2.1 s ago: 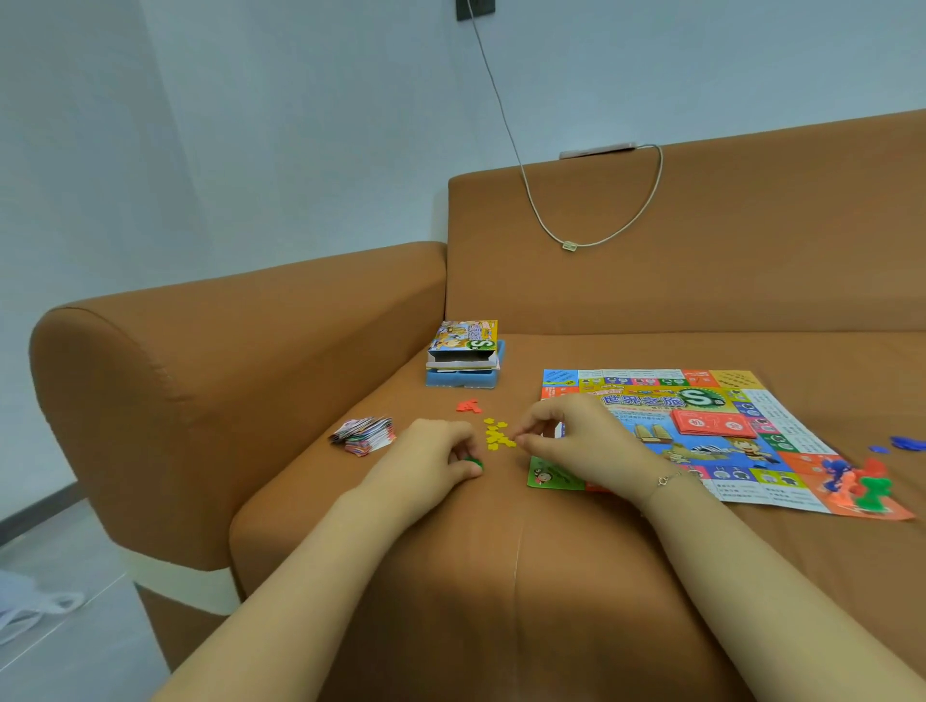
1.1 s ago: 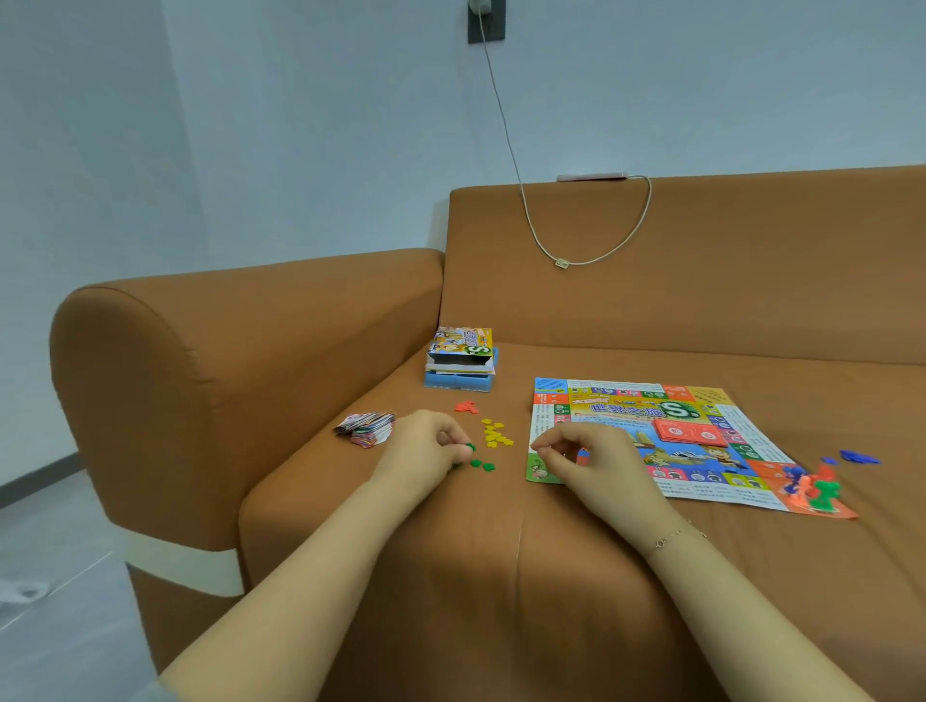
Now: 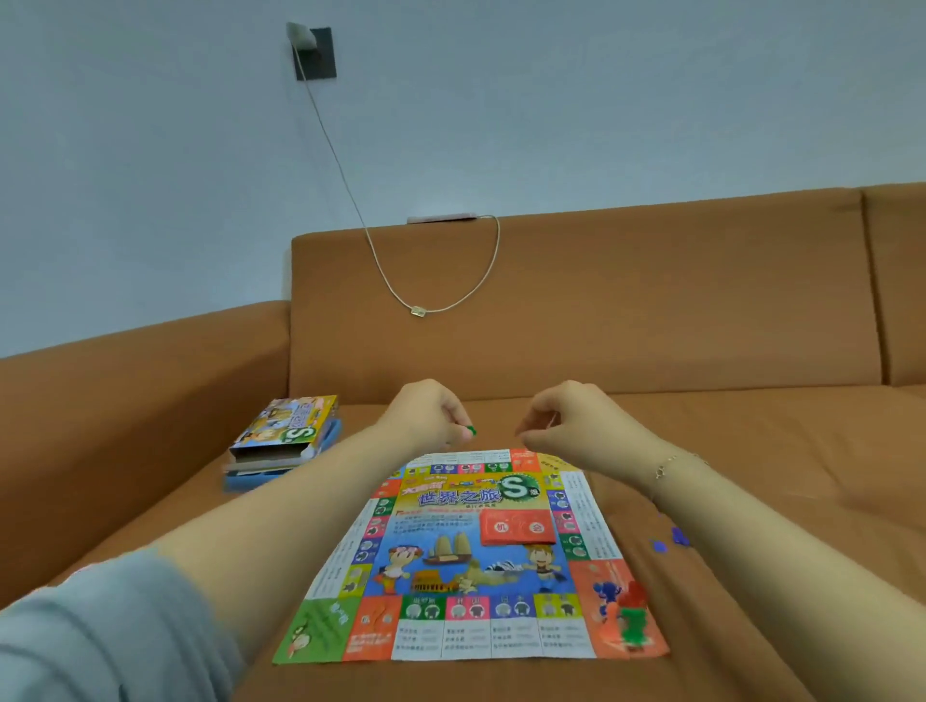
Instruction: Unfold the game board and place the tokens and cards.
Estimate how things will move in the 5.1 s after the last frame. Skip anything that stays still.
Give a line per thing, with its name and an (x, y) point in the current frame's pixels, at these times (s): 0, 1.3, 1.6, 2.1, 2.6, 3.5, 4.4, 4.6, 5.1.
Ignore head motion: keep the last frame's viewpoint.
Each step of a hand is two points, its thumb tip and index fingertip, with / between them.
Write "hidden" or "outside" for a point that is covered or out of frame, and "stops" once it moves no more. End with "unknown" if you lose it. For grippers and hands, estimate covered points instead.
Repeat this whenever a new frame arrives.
green plastic tokens: (226, 643) (226, 643) (226, 643) (218, 644) (353, 528) (471, 426) stops
left hand: (471, 433)/(466, 431) (439, 427)/(434, 428) (322, 531)/(321, 525) (212, 656)/(231, 633) (227, 628)/(201, 632) (465, 420)/(462, 414) (268, 588)/(277, 539) (265, 594)/(255, 560) (245, 576)/(246, 544)
right hand: (523, 435)/(520, 441) (494, 440)/(490, 449) (386, 502)/(382, 510) (221, 637)/(232, 612) (261, 597)/(273, 587) (472, 426)/(486, 425) (356, 532)/(335, 537) (315, 548)/(295, 540) (315, 560)/(267, 572)

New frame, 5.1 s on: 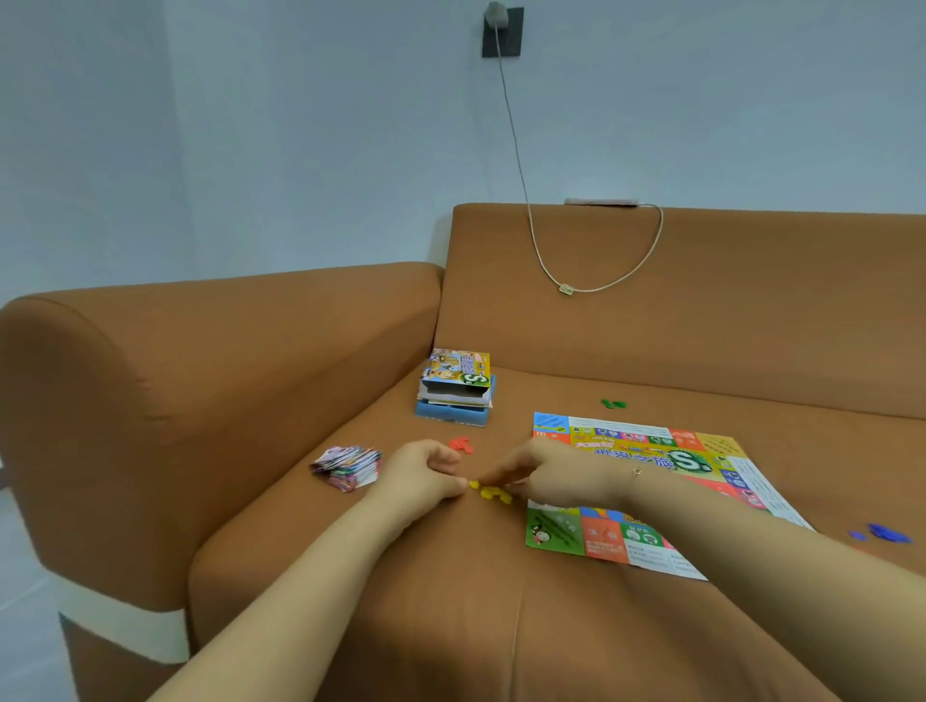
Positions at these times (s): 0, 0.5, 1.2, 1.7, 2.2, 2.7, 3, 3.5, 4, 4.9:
bunch of yellow tokens: (492, 492) (496, 492) (494, 492) (492, 492) (565, 531) (662, 585) (739, 627) (724, 622) (716, 616) (716, 616)
left hand: (467, 482)/(462, 458) (509, 500)/(515, 472) (474, 484)/(491, 488) (480, 480)/(488, 488) (630, 507)/(634, 498) (734, 600)/(744, 590) (738, 615)/(741, 603) (736, 634)/(718, 583) (463, 494)/(472, 472) (713, 575)/(709, 580)
right hand: (534, 480)/(486, 483) (559, 458)/(526, 465) (593, 469)/(565, 481) (595, 476)/(567, 486) (708, 524)/(676, 522) (819, 586)/(790, 573) (803, 583)/(775, 569) (781, 630)/(768, 617) (655, 543)/(636, 532) (761, 578)/(744, 568)

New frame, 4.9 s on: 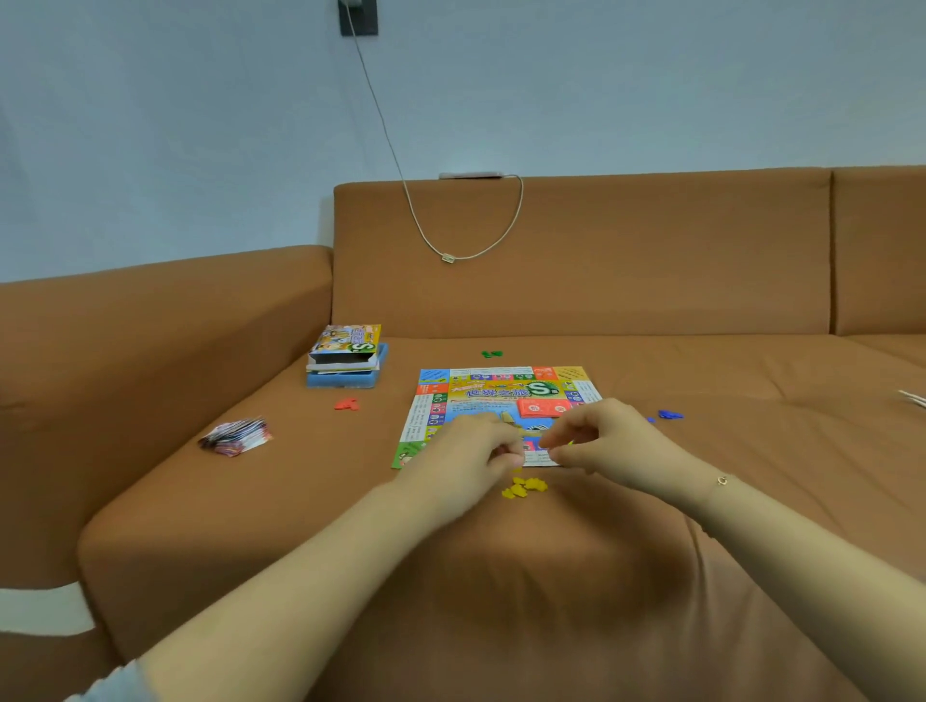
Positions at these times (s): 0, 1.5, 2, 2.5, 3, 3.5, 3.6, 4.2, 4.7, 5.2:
stack of play money: (236, 437) (241, 437) (245, 440) (249, 435) (257, 439) (263, 441) (266, 442) (271, 445) (279, 441) (281, 444)
left hand: (519, 455)/(520, 460) (255, 435)/(253, 421) (231, 423)/(230, 392) (240, 431)/(229, 425) (247, 440)/(220, 430) (252, 437)/(240, 437) (254, 439)/(251, 429) (254, 450)/(253, 442) (268, 442)/(265, 436) (272, 443)/(259, 446)
right hand: (553, 451)/(543, 447) (279, 413)/(284, 424) (257, 433)/(266, 430) (269, 441)/(269, 425) (278, 428)/(255, 421) (290, 427)/(275, 436) (296, 429)/(274, 436) (297, 437)/(277, 431) (313, 435)/(300, 431) (307, 447)/(283, 436)

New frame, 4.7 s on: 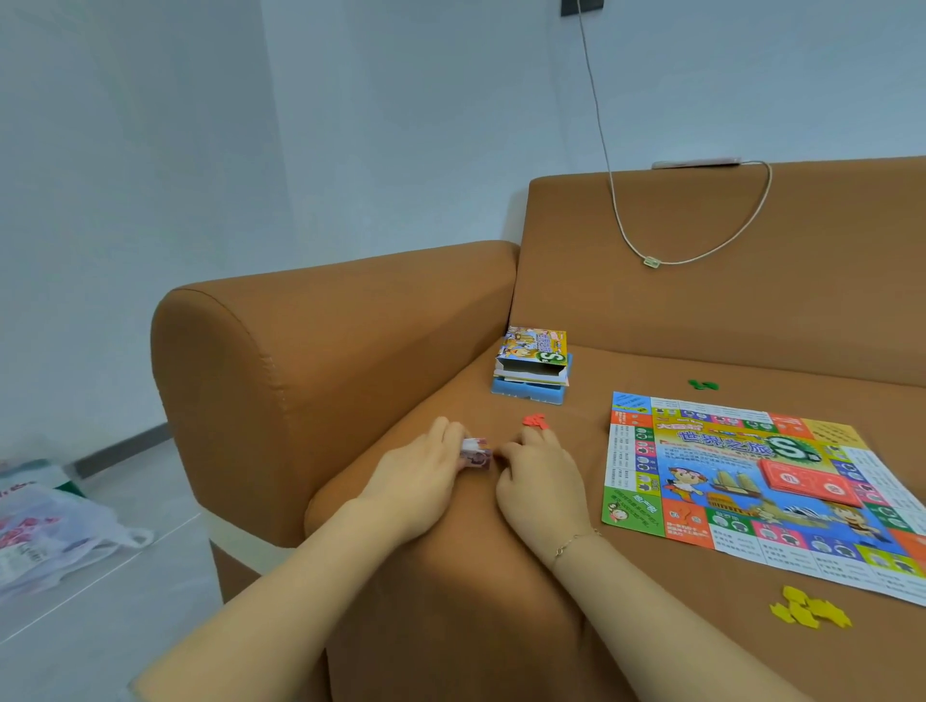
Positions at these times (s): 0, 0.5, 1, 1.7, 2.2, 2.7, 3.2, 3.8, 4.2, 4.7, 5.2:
stack of play money: (473, 453) (474, 457) (511, 438) (587, 412) (580, 346) (536, 344) (512, 378) (457, 396) (509, 366) (714, 321) (747, 307)
purple play money: hidden hidden hidden hidden (595, 349) (557, 346) (547, 382) (526, 441) (530, 442) stops
blue play money: hidden hidden hidden hidden hidden hidden hidden (482, 385) (533, 355) (762, 308) (811, 303)
left hand: (466, 455)/(461, 445) (468, 455)/(454, 454) (517, 448)/(531, 457) (586, 406)/(600, 432) (588, 342)/(592, 353) (541, 348)/(551, 352) (527, 380)/(535, 380) (471, 395)/(469, 393) (519, 366)/(526, 369) (743, 326)/(741, 321) (774, 309)/(775, 310)
right hand: (510, 457)/(493, 446) (503, 468)/(476, 448) (518, 409)/(522, 449) (604, 402)/(600, 398) (589, 334)/(595, 345) (557, 337)/(555, 336) (552, 371)/(547, 370) (527, 426)/(530, 437) (552, 344)/(550, 353) (751, 321)/(766, 321) (808, 314)/(816, 307)

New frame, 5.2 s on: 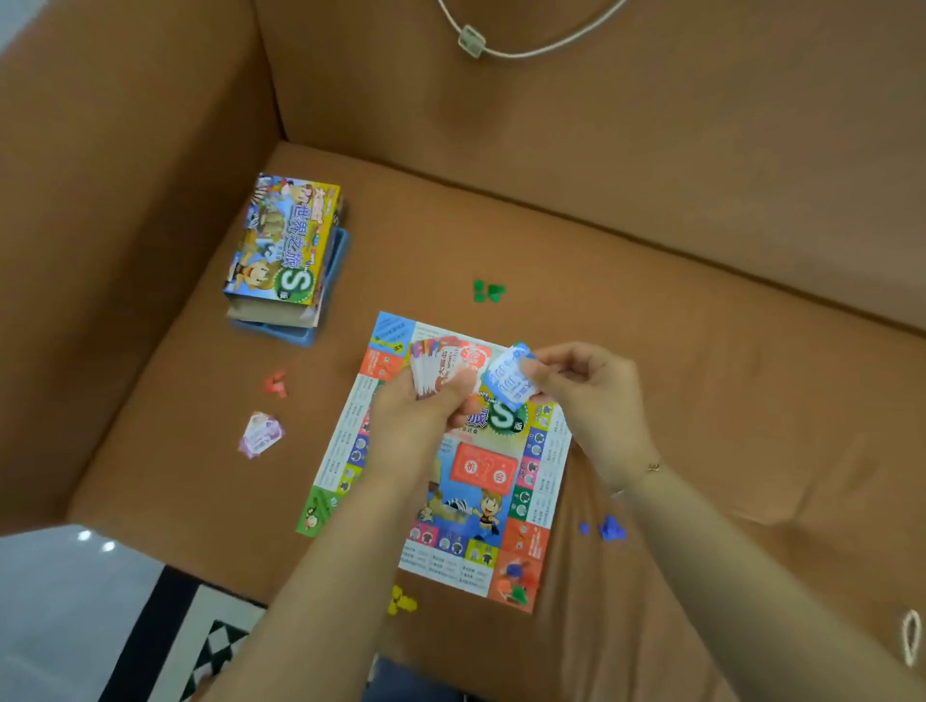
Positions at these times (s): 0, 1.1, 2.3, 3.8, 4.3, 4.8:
stack of play money: (444, 366) (462, 287) (560, 467) (507, 582) (432, 626) (345, 634)
blue play money: (512, 375) (531, 285) (552, 269) stops
red and green play money: hidden (490, 283) (599, 488) hidden hidden hidden
brown and blue play money: hidden hidden hidden hidden (460, 634) (386, 631)
left hand: (473, 372)/(472, 376) (481, 290)/(477, 286) (592, 485)/(588, 474) (532, 573)/(542, 569) (444, 620)/(468, 609) (370, 627)/(380, 617)
right hand: (522, 363)/(528, 364) (542, 277)/(543, 273) (592, 466)/(587, 471) (537, 570)/(532, 581) (451, 602)/(456, 609) (383, 602)/(391, 604)

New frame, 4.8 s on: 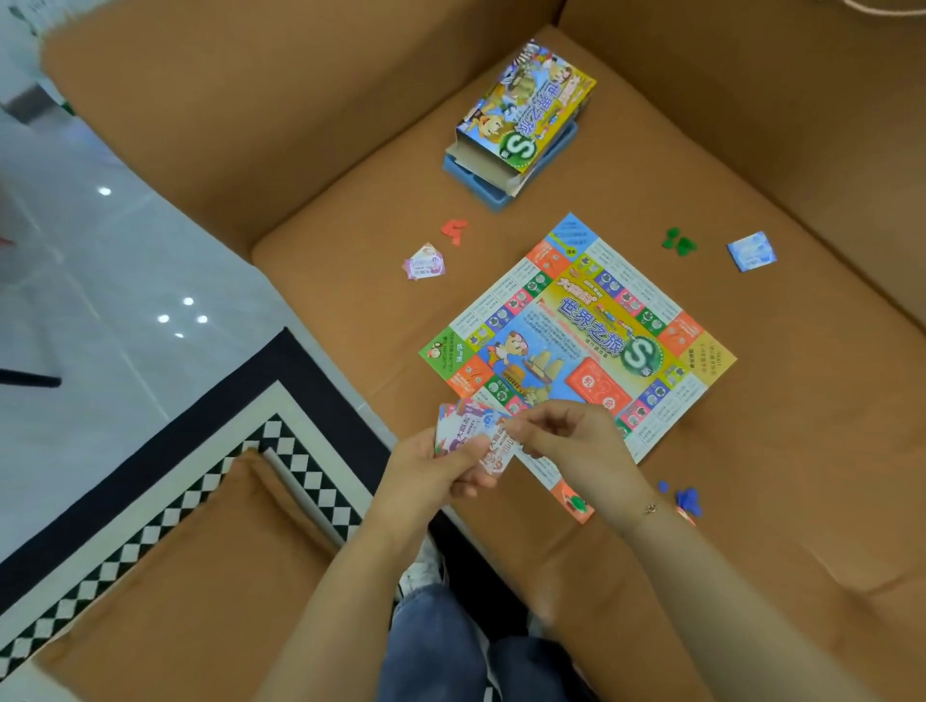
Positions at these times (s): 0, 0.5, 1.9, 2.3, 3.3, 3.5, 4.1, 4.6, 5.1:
stack of play money: (463, 430) (373, 401) (367, 276) (344, 254) (730, 356) (770, 361) (738, 289) (723, 290) (750, 392)
brown and blue play money: (496, 446) (434, 400) (429, 410) stops
purple play money: hidden (371, 406) (393, 293) (425, 268) stops
red play money: hidden hidden hidden (348, 259) (729, 358) (772, 373) (773, 282) (761, 257) (778, 259)
left hand: (488, 434)/(492, 436) (393, 406)/(393, 412) (384, 277)/(387, 283) (365, 256)/(364, 267) (752, 362)/(763, 378) (780, 354)/(791, 378) (748, 302)/(750, 318) (724, 292)/(739, 302) (760, 396)/(752, 408)
right hand: (506, 423)/(508, 429) (439, 377)/(445, 387) (401, 271)/(403, 281) (433, 255)/(439, 264) (746, 342)/(738, 359) (787, 348)/(784, 363) (787, 263)/(789, 280) (781, 240)/(804, 247) (792, 385)/(777, 392)

